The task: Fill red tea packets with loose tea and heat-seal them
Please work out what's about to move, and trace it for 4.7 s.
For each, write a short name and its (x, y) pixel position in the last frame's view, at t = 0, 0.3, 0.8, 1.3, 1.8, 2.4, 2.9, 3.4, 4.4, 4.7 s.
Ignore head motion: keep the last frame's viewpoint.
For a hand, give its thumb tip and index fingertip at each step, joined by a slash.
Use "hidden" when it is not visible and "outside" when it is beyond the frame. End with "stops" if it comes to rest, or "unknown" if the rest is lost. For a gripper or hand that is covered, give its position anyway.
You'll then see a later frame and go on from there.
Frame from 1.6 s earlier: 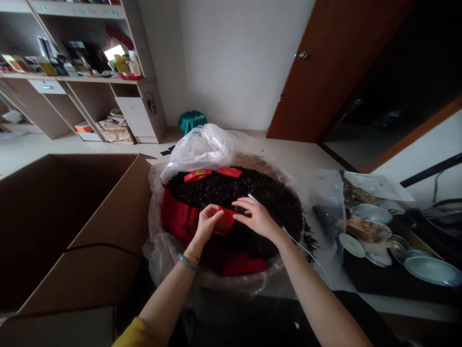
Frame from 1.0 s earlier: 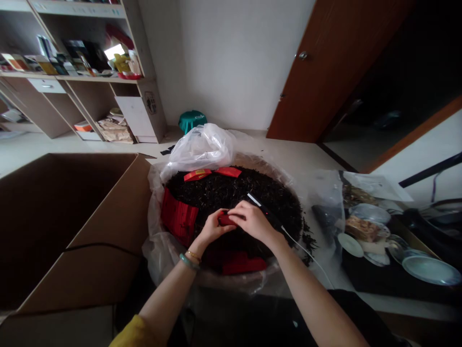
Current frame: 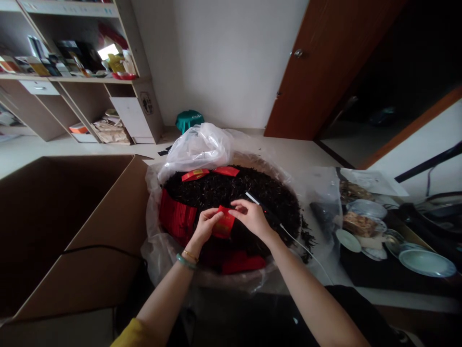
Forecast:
red tea packet with gold label: (224, 224) (224, 224) (222, 219) (226, 227) (226, 229) (226, 226) (226, 228) (225, 224) (228, 227) (226, 214)
black corded handheld heat sealer: (261, 208) (261, 208) (256, 206) (241, 209) (237, 212) (238, 214) (238, 211) (242, 203) (254, 202) (254, 202)
left hand: (224, 213)/(225, 213) (230, 222)/(230, 215) (230, 218)/(228, 214) (234, 226)/(233, 222) (235, 229)/(234, 224) (235, 228)/(234, 223) (236, 229)/(233, 225) (229, 216)/(229, 214) (223, 211)/(224, 214) (207, 203)/(215, 198)
right hand: (229, 210)/(229, 207) (230, 208)/(229, 211) (251, 211)/(251, 196) (236, 220)/(234, 202) (234, 217)/(230, 210) (235, 223)/(232, 209) (234, 218)/(231, 210) (237, 209)/(235, 196) (228, 215)/(228, 215) (234, 201)/(233, 200)

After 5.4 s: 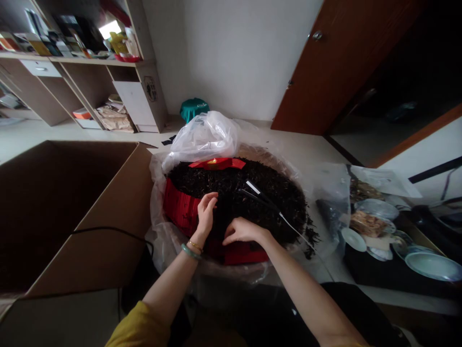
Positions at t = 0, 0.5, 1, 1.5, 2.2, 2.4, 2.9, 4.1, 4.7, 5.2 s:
red tea packet with gold label: hidden (229, 246) (230, 205) (232, 214) (224, 202) (227, 203) (230, 208) (229, 210) (227, 207) (228, 206)
left hand: (215, 198)/(217, 195) (216, 198)/(218, 196) (226, 202)/(227, 197) (232, 208)/(234, 209) (221, 198)/(220, 200) (222, 199)/(223, 199) (223, 198)/(229, 198) (234, 212)/(232, 199) (227, 212)/(228, 199) (228, 212)/(229, 198)
right hand: (224, 244)/(225, 242) (224, 241)/(223, 241) (238, 198)/(236, 200) (237, 201)/(230, 194) (237, 202)/(239, 207) (233, 203)/(232, 201) (234, 200)/(231, 207) (235, 197)/(225, 210) (232, 200)/(223, 200) (232, 205)/(232, 202)

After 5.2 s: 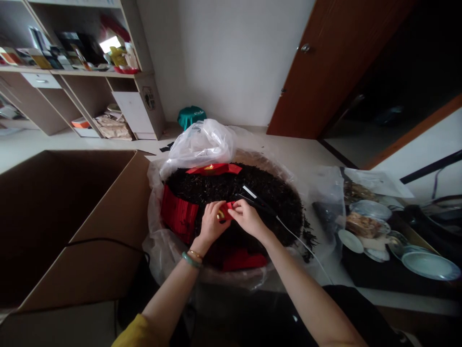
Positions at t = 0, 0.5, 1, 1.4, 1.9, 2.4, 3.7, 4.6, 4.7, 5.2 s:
red tea packet with gold label: (225, 211) (224, 213) (223, 211) (221, 209) (222, 209) (216, 204) (219, 207) stops
left hand: (226, 217)/(226, 203) (227, 217)/(227, 205) (224, 215)/(223, 206) (221, 212)/(218, 203) (221, 212)/(219, 203) (220, 208)/(213, 198) (225, 212)/(218, 200) (226, 211)/(217, 197) stops
right hand: (229, 210)/(229, 207) (229, 208)/(228, 214) (237, 200)/(232, 207) (231, 239)/(221, 219) (230, 229)/(221, 220) (235, 210)/(229, 204) (228, 205)/(219, 196) (228, 203)/(222, 198) (227, 201)/(219, 197) (223, 205)/(219, 205)

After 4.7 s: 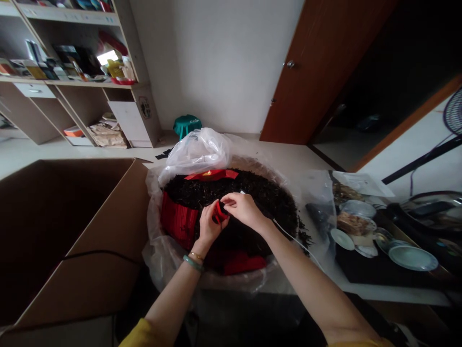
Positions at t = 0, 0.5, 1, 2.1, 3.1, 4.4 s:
left hand: (226, 215)/(218, 201) (225, 214)/(217, 200) (226, 217)/(218, 202) (231, 220)/(218, 200) (226, 213)/(220, 208) (224, 210)/(223, 211)
right hand: (227, 205)/(220, 201) (223, 208)/(219, 209) (226, 215)/(224, 213) (220, 207)/(217, 209) (235, 212)/(230, 204) (231, 214)/(232, 217)

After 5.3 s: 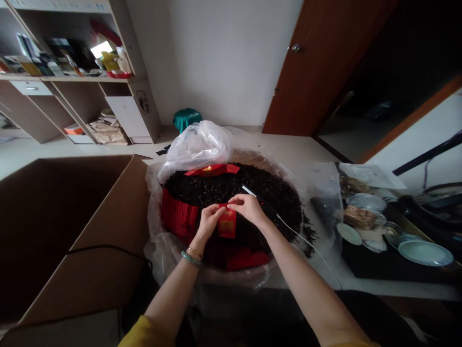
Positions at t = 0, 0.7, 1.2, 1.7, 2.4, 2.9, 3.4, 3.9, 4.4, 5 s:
red tea packet with gold label: (227, 222) (222, 217) (225, 222) (224, 222) (224, 222) (224, 220) (224, 219) (221, 221) (223, 223) (218, 195)
black corded handheld heat sealer: (258, 200) (251, 197) (238, 205) (232, 204) (232, 202) (233, 202) (233, 202) (249, 191) (257, 195) (257, 195)
left hand: (226, 207)/(226, 210) (231, 212)/(228, 209) (235, 217)/(232, 213) (235, 217)/(232, 215) (235, 217)/(232, 214) (232, 213)/(230, 211) (225, 206)/(227, 206) (221, 204)/(220, 205) (222, 204)/(223, 204) (199, 199)/(204, 191)
right hand: (227, 205)/(227, 205) (246, 203)/(249, 188) (232, 216)/(229, 200) (228, 213)/(225, 205) (228, 211)/(227, 204) (229, 210)/(228, 204) (229, 211)/(228, 204) (243, 195)/(242, 183) (225, 207)/(226, 207) (224, 185)/(227, 185)

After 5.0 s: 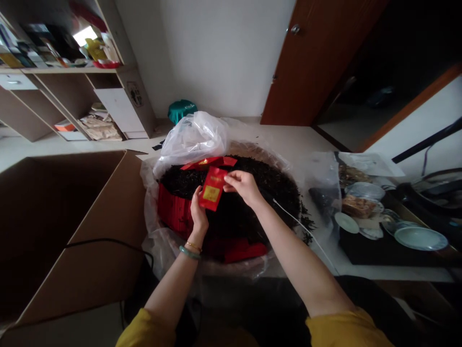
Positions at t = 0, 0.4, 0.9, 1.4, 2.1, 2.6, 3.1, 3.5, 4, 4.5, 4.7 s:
red tea packet with gold label: (212, 189) (187, 190) stops
red tea packet with gold label: hidden hidden (228, 227) (225, 211) (225, 200) (224, 199) (226, 200) (229, 203) (229, 205) (224, 204) (222, 200)
left hand: (196, 193)/(201, 186) (199, 194)/(184, 188) (208, 194)/(213, 192) (227, 204)/(228, 202) (221, 200)/(220, 199) (209, 194)/(210, 191) (210, 196)/(211, 191) (231, 211)/(221, 190) (229, 211)/(225, 195) (228, 208)/(222, 197) (225, 205)/(218, 195)
right hand: (221, 178)/(224, 178) (214, 235)/(214, 235) (223, 220)/(220, 222) (233, 198)/(221, 188) (230, 195)/(230, 197) (227, 202)/(224, 199) unknown

